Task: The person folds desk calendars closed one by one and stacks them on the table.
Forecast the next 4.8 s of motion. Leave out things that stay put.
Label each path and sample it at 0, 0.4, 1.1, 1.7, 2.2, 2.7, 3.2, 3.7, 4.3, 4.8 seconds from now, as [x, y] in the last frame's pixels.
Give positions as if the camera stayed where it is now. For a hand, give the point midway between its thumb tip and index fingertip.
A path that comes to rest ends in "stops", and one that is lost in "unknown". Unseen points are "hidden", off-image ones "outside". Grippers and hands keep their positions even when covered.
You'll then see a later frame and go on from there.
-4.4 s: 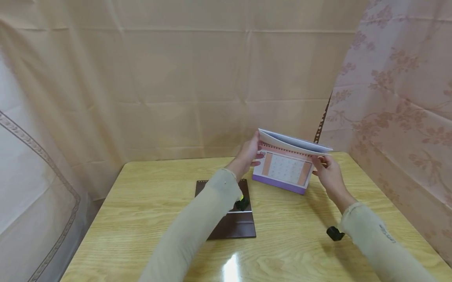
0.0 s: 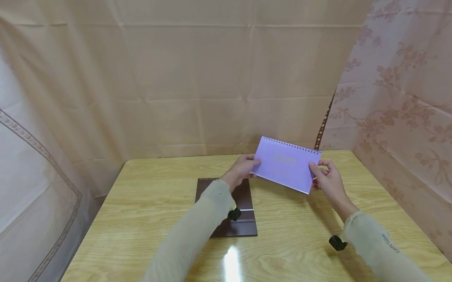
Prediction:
right hand: [314, 164] [314, 165] [313, 168] [312, 169] [311, 169] [310, 169] [308, 171] [305, 177] stops

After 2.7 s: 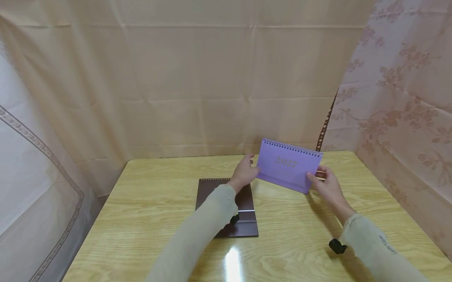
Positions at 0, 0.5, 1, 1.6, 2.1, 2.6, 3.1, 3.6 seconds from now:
left hand: [257, 160] [259, 162] [260, 163] [262, 164] [261, 165] [261, 167] [262, 170] [258, 165]
right hand: [311, 170] [309, 172] [306, 178] [305, 182] [304, 181] [306, 182] [309, 183] [304, 177]

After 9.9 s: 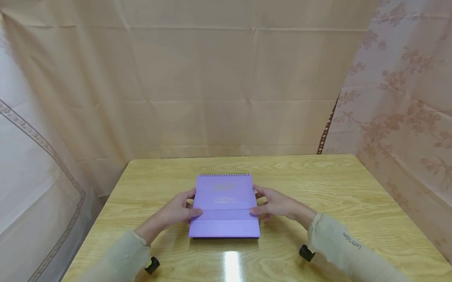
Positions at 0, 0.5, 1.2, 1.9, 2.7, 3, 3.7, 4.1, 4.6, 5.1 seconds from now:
left hand: [201, 199] [203, 201] [204, 200] [203, 202] [203, 206] [203, 206] [205, 209] [205, 219] stops
right hand: [251, 197] [252, 200] [252, 198] [252, 201] [252, 203] [252, 203] [251, 205] [250, 211] [250, 217] [250, 218]

